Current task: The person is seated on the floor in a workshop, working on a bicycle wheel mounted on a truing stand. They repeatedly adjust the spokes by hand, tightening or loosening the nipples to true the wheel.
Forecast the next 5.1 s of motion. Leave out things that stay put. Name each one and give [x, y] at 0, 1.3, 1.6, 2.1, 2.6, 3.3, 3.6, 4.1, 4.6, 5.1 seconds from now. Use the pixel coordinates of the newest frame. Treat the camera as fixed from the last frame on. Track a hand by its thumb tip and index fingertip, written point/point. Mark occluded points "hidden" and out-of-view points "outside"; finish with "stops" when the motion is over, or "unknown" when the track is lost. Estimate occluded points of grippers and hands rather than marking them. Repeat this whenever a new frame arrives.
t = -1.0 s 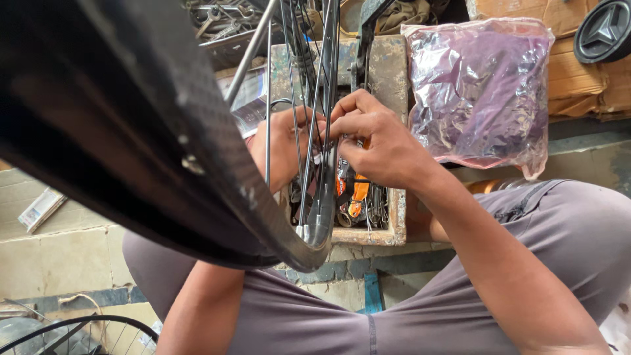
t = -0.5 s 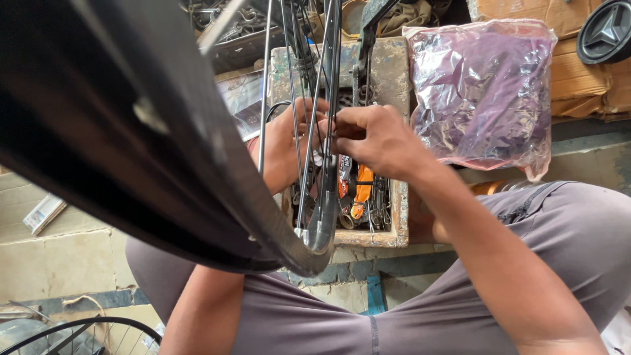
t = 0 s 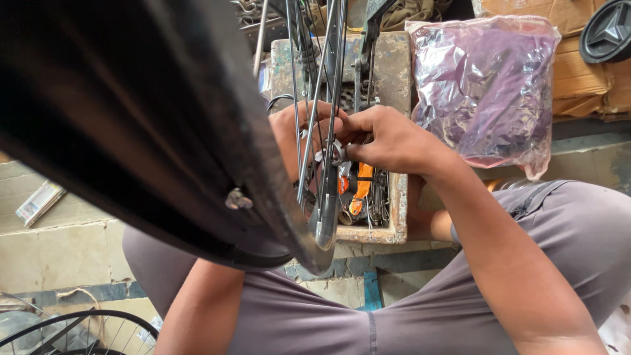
black spoked bicycle wheel: [242, 113] [267, 96] [239, 90] [232, 29] [225, 15] [263, 65] [326, 3] outside [293, 1] [269, 15]
small round metal spoke wrench: [332, 153] hidden [329, 166] [328, 162] [327, 158] hidden hidden hidden hidden hidden
left hand: [334, 120]/[334, 115] [293, 144]/[291, 139] [297, 138]/[292, 133] [337, 118]/[335, 128] [337, 127]/[336, 134] [301, 138]/[309, 134] [318, 126]/[323, 121] [326, 137]/[326, 124] [322, 131]/[322, 120] [309, 125]/[322, 127]
right hand: [341, 159]/[331, 141] [353, 157]/[358, 151] [338, 156]/[342, 147] [343, 169]/[344, 153] [333, 152]/[327, 152] [343, 152]/[342, 151] [334, 157]/[328, 149] [339, 158]/[332, 145] [327, 160]/[327, 155] [334, 141]/[341, 138]

